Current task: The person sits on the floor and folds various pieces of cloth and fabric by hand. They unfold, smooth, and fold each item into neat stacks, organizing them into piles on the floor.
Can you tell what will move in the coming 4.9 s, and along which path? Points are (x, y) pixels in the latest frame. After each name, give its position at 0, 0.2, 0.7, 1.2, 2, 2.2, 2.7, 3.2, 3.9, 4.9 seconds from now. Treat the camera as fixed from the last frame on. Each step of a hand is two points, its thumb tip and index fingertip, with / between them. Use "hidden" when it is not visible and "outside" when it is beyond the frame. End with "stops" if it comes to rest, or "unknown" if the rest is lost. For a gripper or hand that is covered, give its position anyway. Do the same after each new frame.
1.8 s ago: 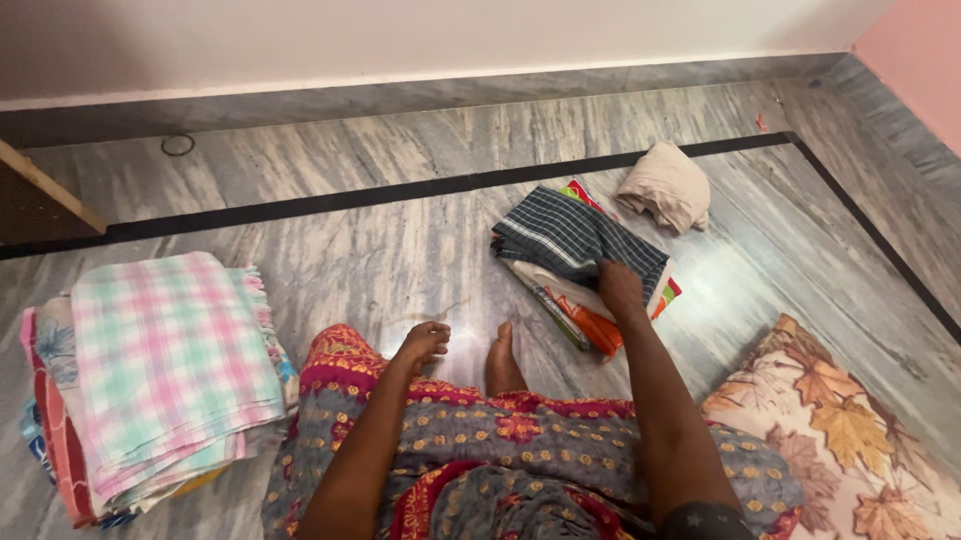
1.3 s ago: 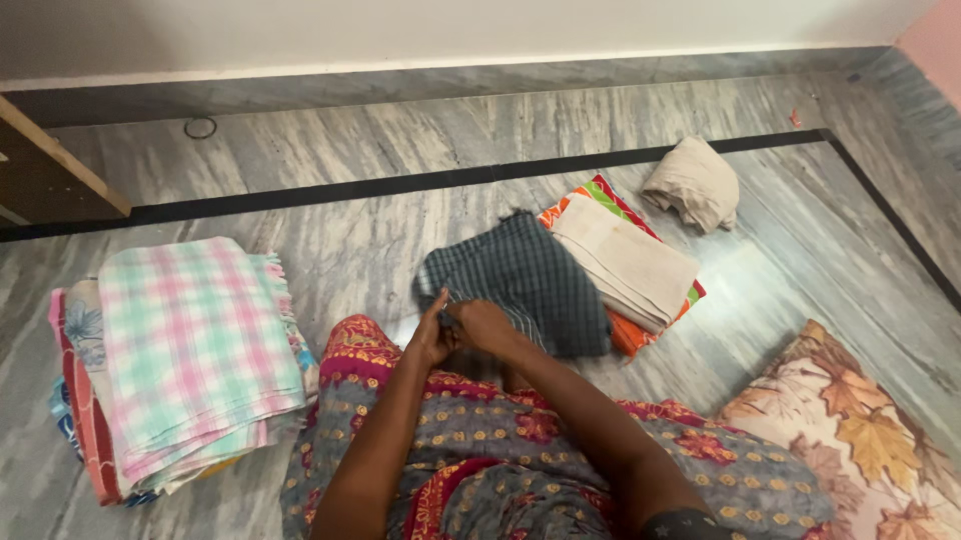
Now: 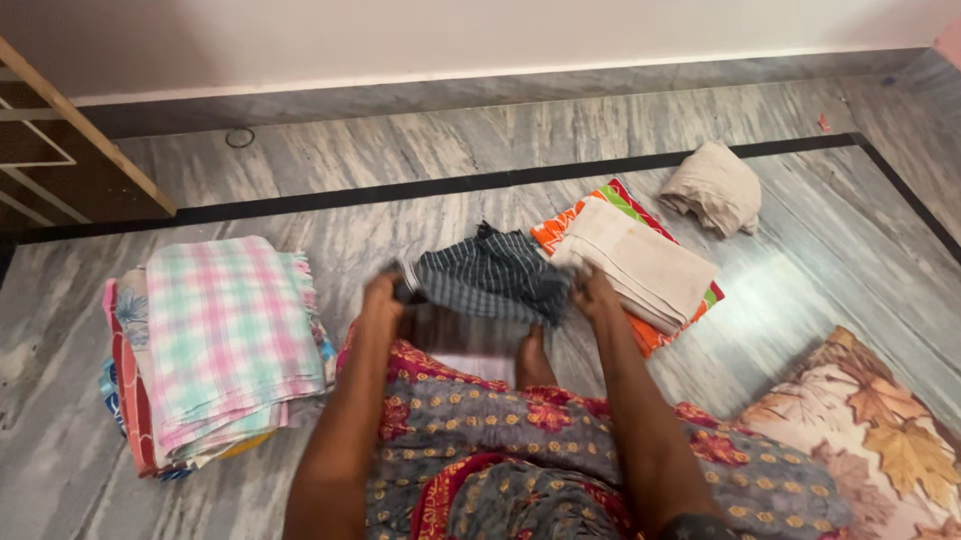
dark checked towel: (480, 280) (455, 229) (389, 260) (380, 275) (451, 266) (451, 270) (425, 265) (414, 276) (129, 313) (184, 345)
left hand: (401, 264)/(402, 259) (338, 179)/(332, 164) (267, 311)/(258, 288) (271, 313)/(251, 292) (467, 325)/(467, 303) (430, 307)/(417, 294) (397, 274)/(372, 296) (419, 288)/(417, 281) (51, 363)/(4, 350) (486, 321)/(482, 308)
right hand: (577, 266)/(576, 252) (581, 177)/(574, 167) (541, 286)/(532, 281) (484, 315)/(475, 300) (542, 300)/(539, 292) (544, 295)/(539, 290) (412, 325)/(403, 315) (462, 321)/(456, 305) (293, 341)/(273, 319) (596, 291)/(597, 248)

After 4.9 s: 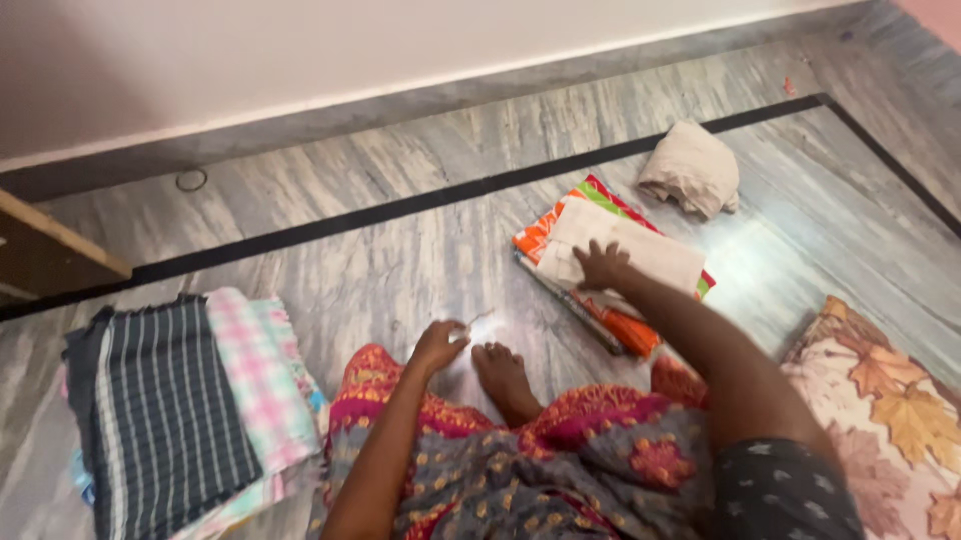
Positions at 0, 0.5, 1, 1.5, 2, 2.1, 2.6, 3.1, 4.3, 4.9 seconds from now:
cream folded towel: (623, 255) (586, 244) (445, 307) (421, 317) (138, 343) (170, 380) (143, 399) stops
orange and blue patterned towel: (623, 326) (623, 326) (623, 326) (623, 326) (623, 326) (623, 326) (623, 326) (608, 261) (459, 311) (441, 321)
left hand: (468, 339)/(463, 325) (439, 330)/(437, 326) (406, 318)/(431, 322) (390, 333)/(388, 312) (68, 418)/(20, 392) (108, 426)/(10, 417) (438, 302)/(432, 283) (437, 320)/(437, 318) (393, 319)/(359, 325) (396, 353)/(383, 332)
right hand: (577, 293)/(573, 248) (574, 225)/(572, 206) (483, 282)/(464, 288) (447, 340)/(437, 304) (230, 371)/(228, 315) (304, 360)/(293, 320) (595, 272)/(617, 249) (662, 283)/(667, 283) (575, 329)/(594, 310) (581, 274)/(577, 271)

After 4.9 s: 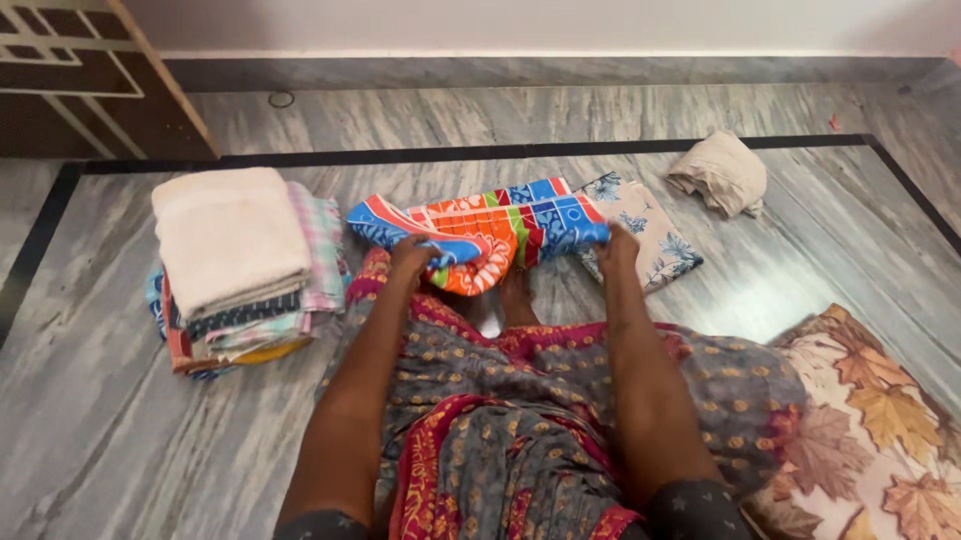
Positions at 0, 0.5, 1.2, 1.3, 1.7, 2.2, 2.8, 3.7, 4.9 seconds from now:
orange and blue patterned towel: (483, 235) (533, 230) (498, 217) (493, 177) (482, 99) (455, 195) (452, 197) (206, 140) (235, 221)
cream cloth with blue flowers: (646, 233) (646, 233) (646, 233) (646, 233) (646, 233) (646, 233) (646, 233) (646, 233) (626, 241)
left hand: (442, 251)/(433, 236) (478, 244)/(447, 230) (498, 158)/(495, 138) (496, 131)/(491, 106) (459, 146)/(448, 121) (435, 245)/(410, 235) (450, 236)/(441, 237) (187, 205)/(168, 186) (384, 241)/(364, 213)
right hand: (612, 216)/(608, 214) (644, 94)/(643, 101) (510, 185)/(512, 94) (512, 178)/(518, 79) (513, 136)/(500, 89) (505, 229)/(511, 212) (487, 227)/(505, 205) (327, 199)/(311, 150) (601, 282)/(618, 266)

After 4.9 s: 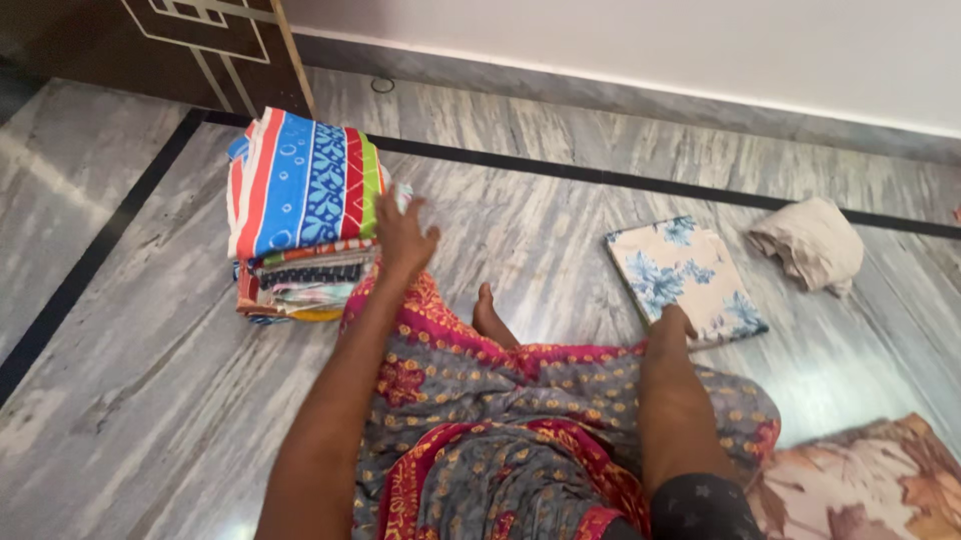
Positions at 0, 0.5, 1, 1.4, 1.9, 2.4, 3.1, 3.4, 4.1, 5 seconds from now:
orange and blue patterned towel: (305, 187) (305, 187) (305, 187) (305, 187) (305, 187) (305, 187) (305, 187) (312, 185) (379, 173) (654, 135)
cream cloth with blue flowers: (685, 280) (684, 254) (655, 233) (492, 232) (506, 221) (539, 183) (700, 231) stops
left hand: (436, 229)/(423, 200) (453, 252)/(449, 236) (452, 259)/(448, 246) (466, 257)/(448, 237) (463, 273)/(433, 257) (480, 241)/(467, 236) (448, 218)/(444, 195) (374, 250)/(349, 200) (453, 206)/(457, 186) (570, 175)/(570, 163)
right hand: (648, 317)/(670, 304) (650, 315)/(673, 306) (622, 273)/(641, 259) (551, 267)/(566, 239) (561, 274)/(575, 260) (574, 222)/(590, 204) (622, 292)/(622, 291) (599, 276)/(600, 273) (552, 234)/(527, 234) (718, 153)/(733, 103)

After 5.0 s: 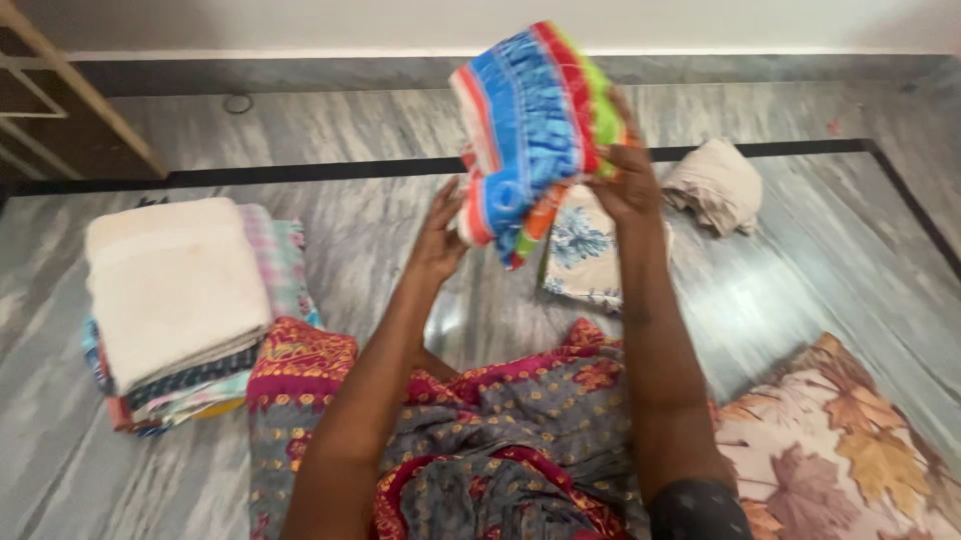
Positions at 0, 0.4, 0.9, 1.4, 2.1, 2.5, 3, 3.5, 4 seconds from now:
cream folded towel: (177, 291) (177, 291) (177, 291) (153, 300) (269, 191) (468, 194) (458, 260) (417, 257) (476, 238)
orange and blue patterned towel: (538, 135) (613, 236) stops
left hand: (459, 198)/(458, 181) (479, 273)/(475, 260) (297, 334)/(257, 284) (282, 311)/(264, 279) (281, 144)/(278, 86) (375, 211)/(370, 166) (415, 293)/(386, 269) (390, 286)/(369, 284) (467, 236)/(455, 216)
right hand: (601, 154)/(606, 96) (678, 307)/(672, 295) (537, 259)/(525, 244) (425, 316)/(414, 309) (469, 264)/(459, 262) (533, 255)/(519, 250) (521, 283)/(529, 268) (427, 281)/(426, 249) (511, 257)/(513, 232)

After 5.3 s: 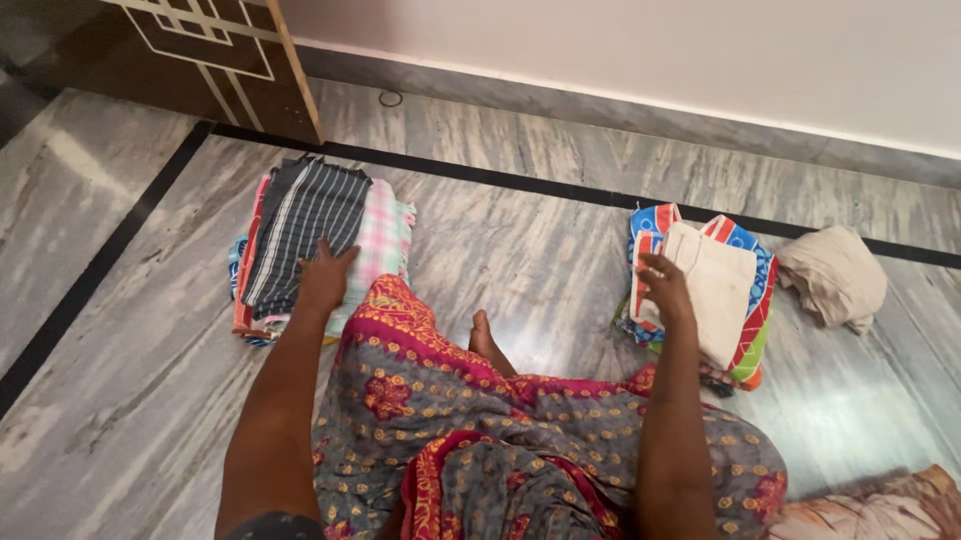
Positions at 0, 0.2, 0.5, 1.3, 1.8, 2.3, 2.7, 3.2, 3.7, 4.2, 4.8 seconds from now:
dark checked towel: (308, 233) (311, 216) (461, 192) (546, 282) (540, 274) (511, 267) (544, 254) (560, 226) (790, 214) (690, 294) (690, 294)
left hand: (337, 273)/(351, 253) (347, 240)/(347, 240) (444, 166)/(467, 146) (519, 359)/(525, 325) (473, 267)/(484, 268) (421, 261)/(441, 263) (514, 303)/(534, 289) (533, 234)/(541, 213) (705, 245)/(733, 232) (441, 277)/(442, 258) (340, 268)/(306, 246)
right hand: (640, 271)/(640, 255) (612, 279)/(609, 263) (602, 284)/(596, 272) (572, 316)/(573, 317) (537, 333)/(574, 308) (552, 322)/(552, 312) (552, 300)/(542, 297) (597, 213)/(608, 200) (845, 279)/(835, 260) (623, 313)/(618, 300) (546, 315)/(537, 309)

